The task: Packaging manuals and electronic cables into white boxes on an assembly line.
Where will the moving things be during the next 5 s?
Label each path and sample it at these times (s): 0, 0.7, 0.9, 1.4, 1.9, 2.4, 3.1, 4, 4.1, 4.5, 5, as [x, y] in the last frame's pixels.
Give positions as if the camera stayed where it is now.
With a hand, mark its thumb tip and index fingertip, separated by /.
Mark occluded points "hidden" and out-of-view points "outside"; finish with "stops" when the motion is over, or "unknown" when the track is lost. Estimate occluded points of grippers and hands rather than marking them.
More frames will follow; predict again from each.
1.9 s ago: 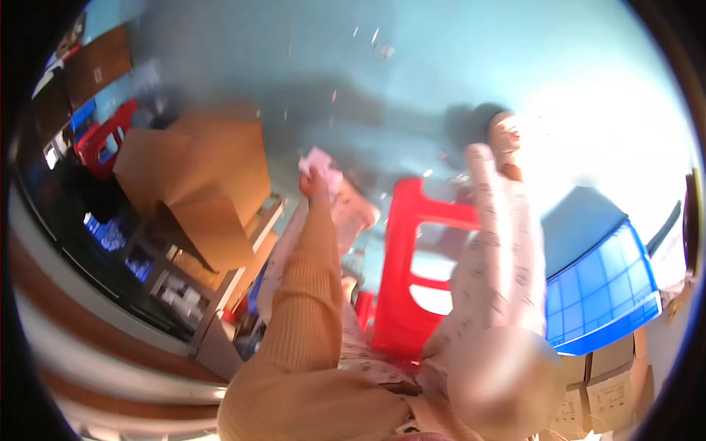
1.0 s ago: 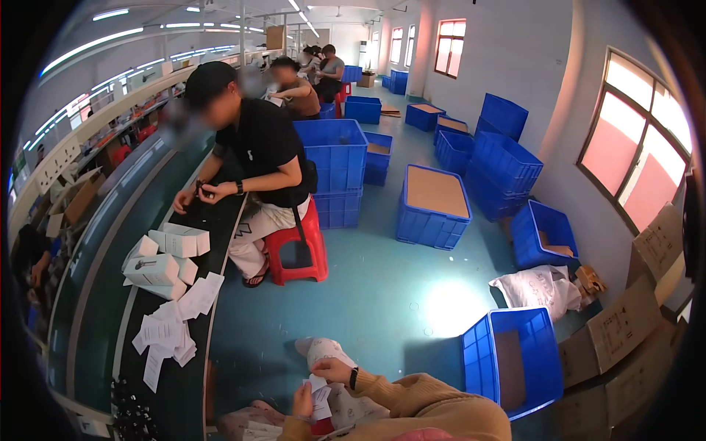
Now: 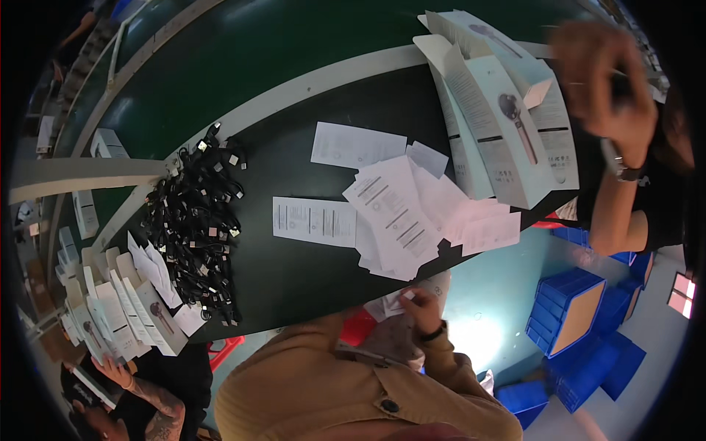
white printed manual: [388, 305] [360, 240] [373, 211] [375, 258] [389, 407] [318, 402] hidden [269, 360] [274, 349] hidden hidden
red plastic stool: [359, 329] [358, 283] [345, 306] stops
white product box: [158, 316] [158, 316] [158, 316] [146, 292] [229, 344] [320, 339] [339, 380] [251, 367] [265, 362] [287, 365] [380, 405]
white printed manual: hidden hidden hidden hidden hidden hidden hidden [311, 263] [307, 246] [346, 422] [393, 396]
black USB cable: hidden hidden hidden hidden hidden hidden hidden [281, 234] [293, 220] [321, 404] hidden
left hand: [401, 299]/[406, 284] [387, 283]/[382, 268] [361, 313]/[360, 287] [162, 300]/[143, 302] [277, 376]/[227, 338] [328, 371]/[298, 318] [322, 378]/[344, 347] [283, 385]/[249, 338] [292, 371]/[251, 331] [310, 359]/[274, 326] [380, 411]/[364, 315]
right hand: [400, 299]/[399, 294] [396, 246]/[403, 240] [368, 202]/[379, 191] [376, 233]/[386, 212] [454, 430]/[469, 423] [355, 408]/[352, 410] [322, 287]/[314, 269] [299, 252]/[309, 233] [299, 231]/[311, 216] [347, 411]/[341, 413] [384, 390]/[421, 356]

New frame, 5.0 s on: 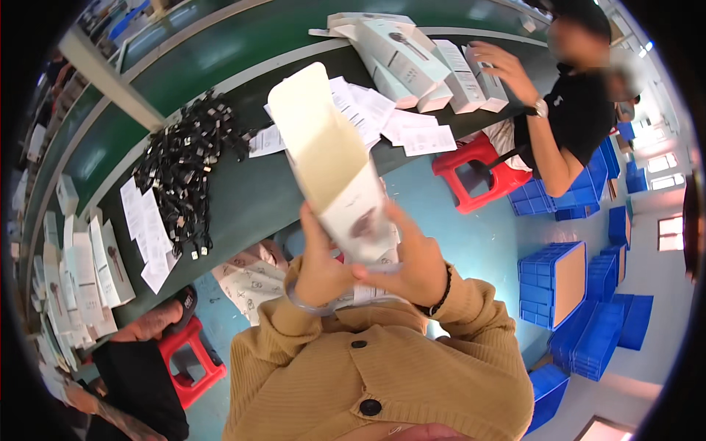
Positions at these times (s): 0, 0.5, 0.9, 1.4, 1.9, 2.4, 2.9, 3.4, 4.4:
white product box: [340, 182] [497, 70] [464, 54] [493, 45] [493, 45] hidden hidden hidden hidden
white printed manual: [375, 281] [513, 134] [478, 97] [519, 102] [345, 117] [228, 221] [229, 221] [233, 220] [293, 190]
stack of white product boxes: [402, 61] [402, 61] [411, 66] [458, 61] stops
white product box: [370, 22] [370, 22] [370, 22] [370, 22] [370, 22] [338, 36] outside [515, 13] hidden
left hand: [360, 275]/[323, 190] [375, 105]/[347, 82] [423, 56]/[404, 56] [467, 71]/[438, 63] [362, 126]/[356, 102] [209, 216]/[206, 209] [203, 218]/[198, 205] [211, 217]/[204, 204] [123, 257]/[99, 262]
right hand: [364, 282]/[384, 204] [499, 101]/[502, 71] [462, 74]/[479, 62] [516, 74]/[526, 84] [357, 97]/[358, 96] [326, 37]/[325, 33] outside [512, 21]/[528, 10] [305, 187]/[306, 187]

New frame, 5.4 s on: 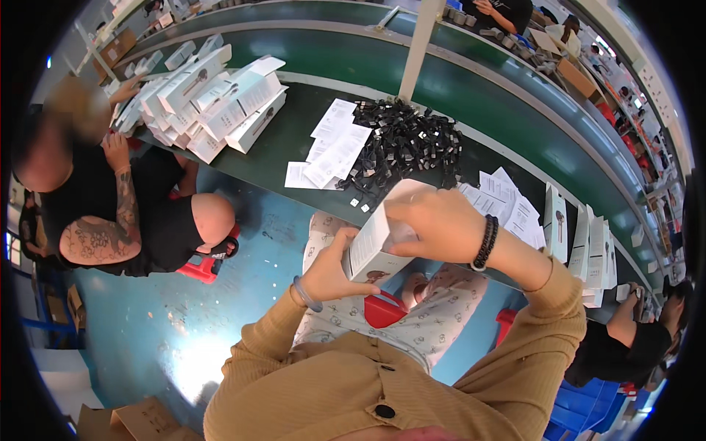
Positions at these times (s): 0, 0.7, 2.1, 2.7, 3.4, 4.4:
white printed manual: [400, 232] [316, 238] hidden hidden hidden hidden
white product box: [381, 240] [321, 241] [630, 251] [626, 262] hidden hidden
white product box: [240, 99] hidden [243, 91] [236, 71] [336, 207] [416, 258]
white product box: [556, 226] [556, 226] [556, 226] [556, 226] [572, 213] [449, 252]
left hand: [376, 291]/[362, 234] [356, 282]/[326, 244] [277, 123]/[254, 97] [241, 91]/[219, 68] [301, 209]/[329, 179] [382, 267]/[408, 240]
right hand: [401, 239]/[394, 212] [413, 145]/[419, 141] [630, 256]/[645, 247] [630, 256]/[643, 258] [555, 236]/[579, 226] [436, 300]/[473, 261]

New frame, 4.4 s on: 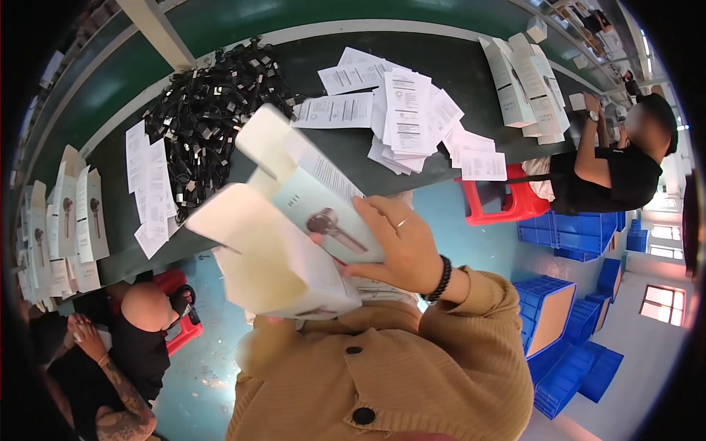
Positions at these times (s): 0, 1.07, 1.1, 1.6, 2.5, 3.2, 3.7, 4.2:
white product box: [281, 265] [273, 288] [269, 286] [283, 301] [272, 305] [261, 323] [287, 317] [406, 280]
white product box: [325, 209] [232, 228] [225, 228] [235, 236] [235, 252] [208, 279] [238, 275] [302, 253]
white printed manual: [483, 165] [468, 136] [466, 135] [363, 178] hidden hidden hidden hidden
black USB cable: hidden hidden hidden hidden hidden [216, 111] [285, 341] hidden
left hand: [258, 296]/[279, 217] [283, 322]/[279, 236] [284, 317]/[278, 233] [268, 321]/[296, 230] [273, 330]/[298, 258] [258, 352]/[267, 265] [293, 358]/[300, 274] [340, 334]/[343, 257]
right hand: [350, 269]/[361, 202] [473, 139]/[482, 138] [474, 142]/[484, 141] [449, 177]/[422, 126] [232, 190]/[232, 168] [208, 115]/[228, 101] [334, 329]/[298, 333] [415, 291]/[461, 193]

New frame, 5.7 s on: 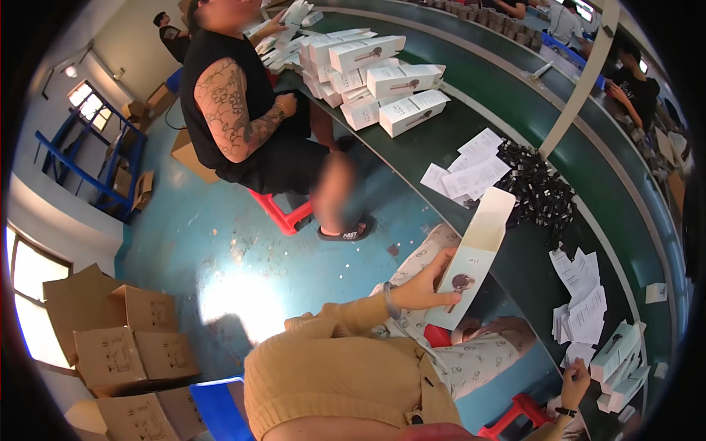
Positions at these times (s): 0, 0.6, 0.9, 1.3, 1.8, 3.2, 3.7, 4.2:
white product box: [466, 273] [498, 299] [510, 317] [552, 309] [515, 334] [604, 348] [621, 343] [625, 366]
white printed manual: [578, 356] [569, 332] [538, 323] hidden hidden hidden hidden hidden
left hand: [460, 298]/[465, 252] [460, 333]/[486, 279] [463, 349]/[496, 297] [488, 375]/[527, 306] [509, 339]/[532, 310] [514, 335]/[538, 268] unknown
right hand: [571, 370]/[575, 365] [603, 358]/[609, 346] [559, 337]/[565, 321] [524, 352]/[579, 324] [538, 340]/[565, 316] [593, 355]/[633, 354] [622, 330]/[637, 328] [596, 335]/[611, 326]

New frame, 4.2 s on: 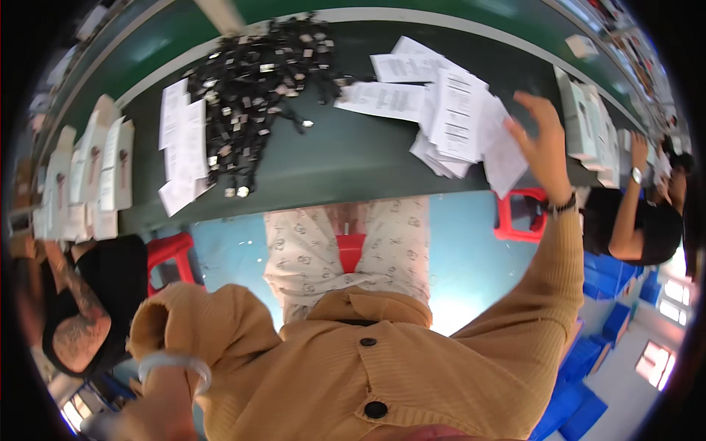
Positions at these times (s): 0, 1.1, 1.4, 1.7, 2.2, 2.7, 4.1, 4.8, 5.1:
white product box: [117, 165] [300, 191] [354, 216] [380, 254] [393, 227] [377, 233] [331, 213] [396, 238] [341, 197]
white printed manual: [505, 157] [497, 124] [439, 166] [423, 178] [345, 237] [444, 201] [351, 192] hidden hidden
right hand: [508, 122]/[519, 97] [574, 194]/[579, 163] [530, 214]/[522, 172] [457, 229]/[451, 222] [405, 279]/[404, 275] [508, 210]/[489, 210] [371, 58]/[370, 46] [429, 234]/[408, 217] [461, 291]/[499, 201]

